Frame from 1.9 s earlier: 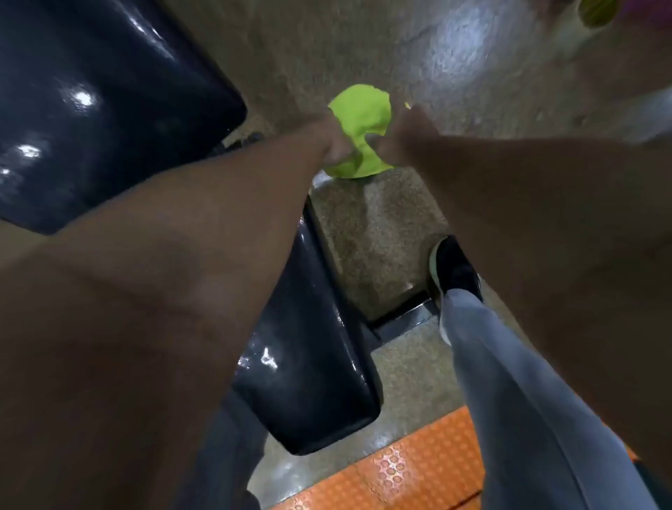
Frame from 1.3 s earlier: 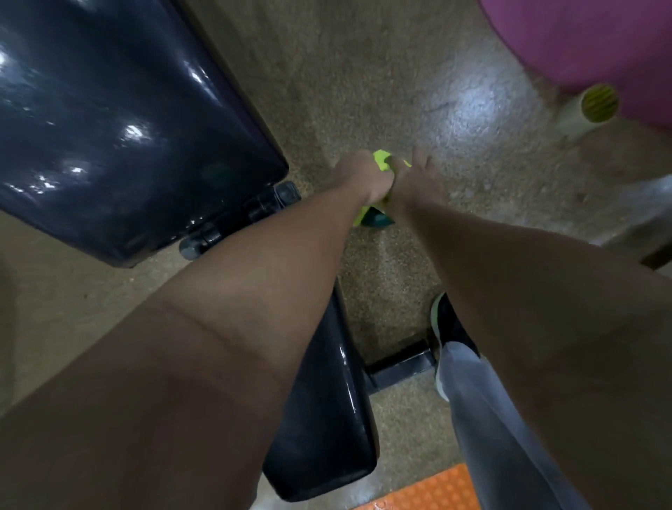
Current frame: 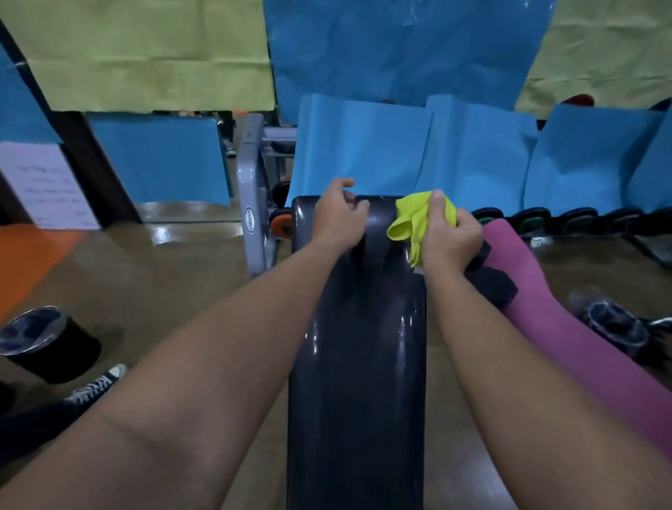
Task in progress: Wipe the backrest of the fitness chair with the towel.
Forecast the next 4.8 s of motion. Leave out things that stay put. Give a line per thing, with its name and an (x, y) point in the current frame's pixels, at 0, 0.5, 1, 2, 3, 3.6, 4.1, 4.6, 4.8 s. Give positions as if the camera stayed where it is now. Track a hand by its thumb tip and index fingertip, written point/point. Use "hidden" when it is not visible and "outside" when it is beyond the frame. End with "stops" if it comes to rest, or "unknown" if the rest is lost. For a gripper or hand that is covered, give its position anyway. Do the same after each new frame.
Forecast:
yellow towel: (418, 219) (409, 233) (404, 216) (392, 225) (397, 220) (374, 224) (391, 224) (382, 217) (376, 231)
left hand: (364, 203)/(352, 188) (333, 207)/(314, 189) (325, 205)/(294, 198) (311, 198)/(311, 199) stops
right hand: (436, 193)/(443, 229) (398, 236)/(415, 236) (384, 218)/(418, 196) (378, 231)/(393, 206) (385, 221)/(398, 209) (352, 229)/(365, 204) (374, 230)/(387, 206) (359, 217)/(382, 196) (356, 238)/(371, 212)

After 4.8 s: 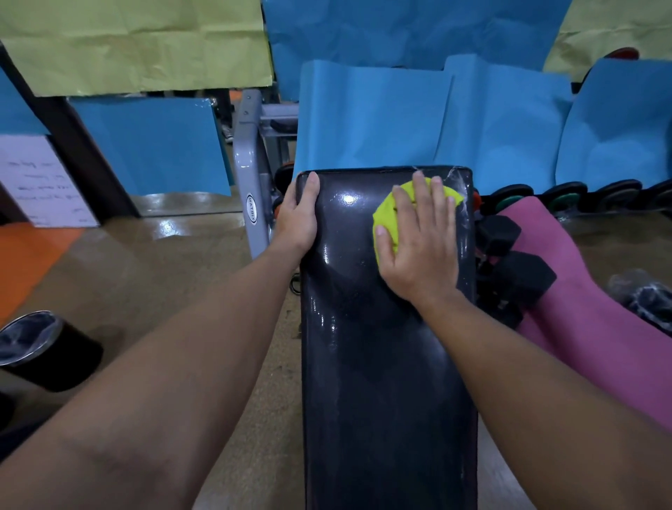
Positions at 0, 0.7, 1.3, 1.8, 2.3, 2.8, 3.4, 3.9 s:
yellow towel: (410, 213) (352, 204) (335, 195) (334, 206) (369, 209) (397, 232) (431, 226) (422, 250)
left hand: (316, 171)/(315, 177) (291, 182)/(310, 209) (296, 191)/(317, 214) (304, 207)/(329, 220) (296, 208)/(318, 223) (296, 191)/(317, 216) stops
right hand: (383, 223)/(402, 188) (327, 224)/(338, 186) (305, 210)/(311, 178) (308, 221)/(306, 193) (342, 217)/(351, 183) (368, 243)/(376, 207) (406, 232)/(420, 197) (395, 261)/(404, 224)

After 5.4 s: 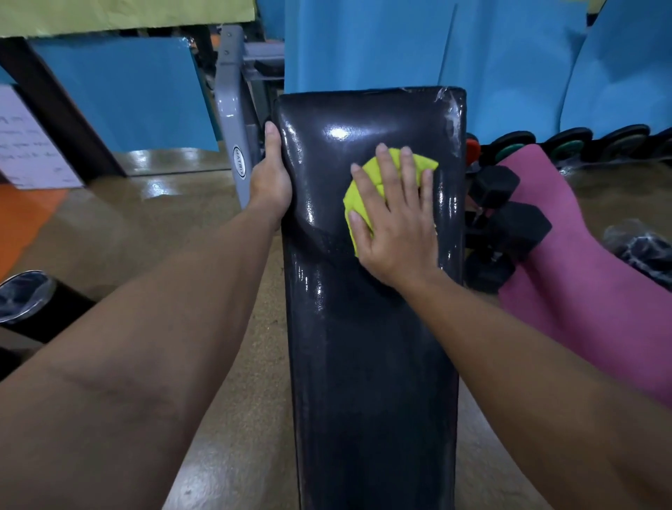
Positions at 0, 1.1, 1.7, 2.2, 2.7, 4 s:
yellow towel: (386, 191) (392, 182) (367, 205) (387, 198) (379, 190) (314, 208)
left hand: (272, 119)/(299, 156) (273, 143)/(305, 168) (281, 153)/(302, 173) (282, 152)/(299, 175) (284, 156)/(300, 176) (282, 174)/(305, 197)
right hand: (356, 206)/(362, 163) (358, 192)/(374, 150) (339, 221)/(345, 178) (356, 209)/(367, 168) (345, 201)/(359, 158) (284, 232)/(279, 194)

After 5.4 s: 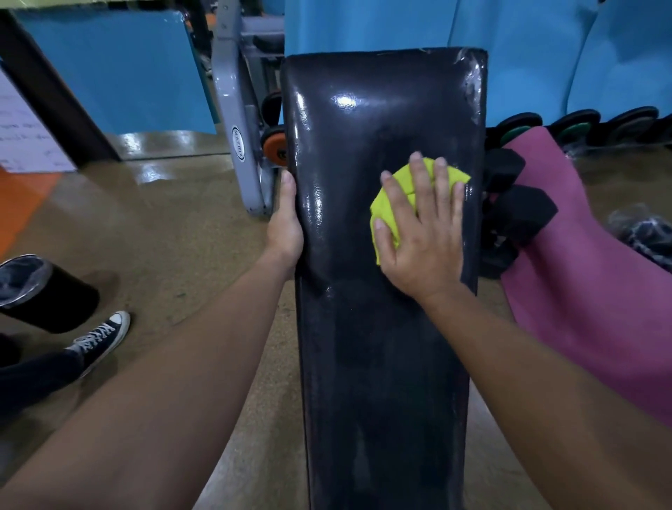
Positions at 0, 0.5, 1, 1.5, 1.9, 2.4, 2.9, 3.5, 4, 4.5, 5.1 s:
yellow towel: (414, 201) (434, 196) (429, 205) (431, 224) (432, 242) (448, 232) (439, 228) (422, 257) (437, 244) (430, 241) (398, 266)
left hand: (292, 175)/(323, 192) (292, 168)/(313, 194) (289, 166)/(307, 192) (291, 170)/(316, 196) (292, 167)/(310, 194) (292, 170)/(314, 197) (286, 169)/(299, 193) (289, 170)/(306, 190) (290, 171)/(308, 195) (290, 172)/(310, 193) (291, 177)/(319, 203)
right hand: (382, 214)/(392, 171) (403, 203)/(421, 162) (395, 213)/(414, 172) (400, 235)/(413, 195) (400, 252)/(412, 212) (422, 237)/(441, 199) (410, 232)/(432, 193) (389, 268)/(401, 227) (406, 251)/(425, 211) (398, 245)/(423, 206) (368, 277)/(377, 236)

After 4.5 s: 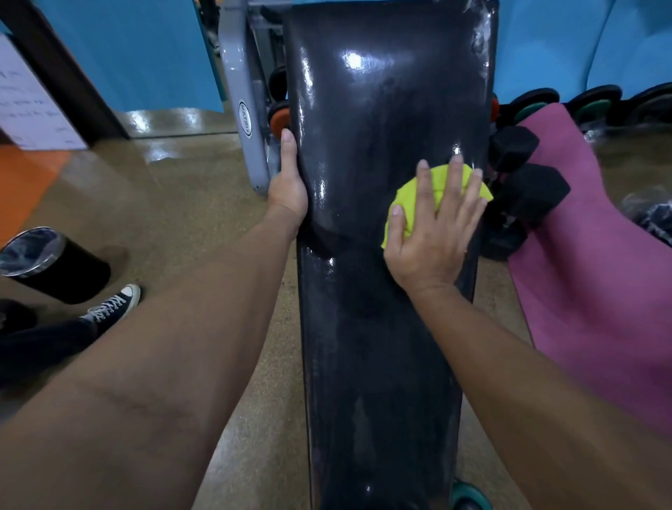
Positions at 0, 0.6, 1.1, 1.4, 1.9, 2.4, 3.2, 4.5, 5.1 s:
yellow towel: (433, 200) (400, 225) (435, 214) (390, 229) (384, 225) (377, 209) (358, 220) (398, 248) (398, 251)
left hand: (292, 126)/(313, 154) (294, 133)/(322, 165) (287, 145)/(320, 172) (293, 158)/(324, 177) (293, 158)/(318, 180) (295, 162)/(326, 179) (295, 192)/(331, 208) (304, 205)/(332, 218) (299, 204)/(326, 213)
right hand: (400, 204)/(426, 165) (369, 236)/(379, 195) (401, 225)/(417, 185) (357, 241)/(367, 200) (353, 240)/(359, 200) (344, 216)/(358, 175) (328, 232)/(336, 191) (366, 256)/(380, 219) (364, 260)/(375, 221)

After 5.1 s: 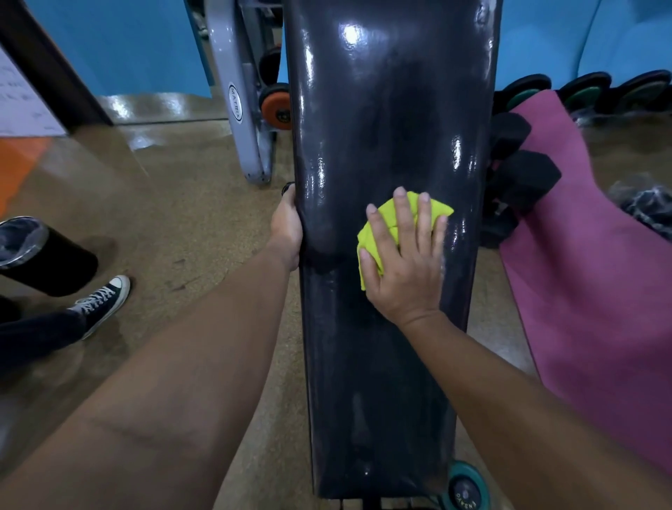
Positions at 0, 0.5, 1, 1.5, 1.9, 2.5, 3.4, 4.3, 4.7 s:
yellow towel: (400, 231) (427, 240) (451, 235) (437, 236) (435, 240) (446, 250) (436, 255) (404, 259) (391, 253)
left hand: (298, 186)/(325, 196) (288, 173)/(324, 187) (291, 182)/(327, 201) (292, 214)/(330, 223) (297, 216)/(332, 228) (298, 216)/(332, 229) (299, 220)/(326, 230) (299, 228)/(329, 236) (298, 238)/(325, 243)
right hand: (366, 241)/(377, 201) (395, 249)/(410, 211) (423, 239)/(445, 203) (407, 237)/(433, 200) (414, 238)/(443, 203) (424, 251)/(452, 216) (413, 256)/(439, 222) (369, 265)/(389, 226) (356, 262)/(371, 224)

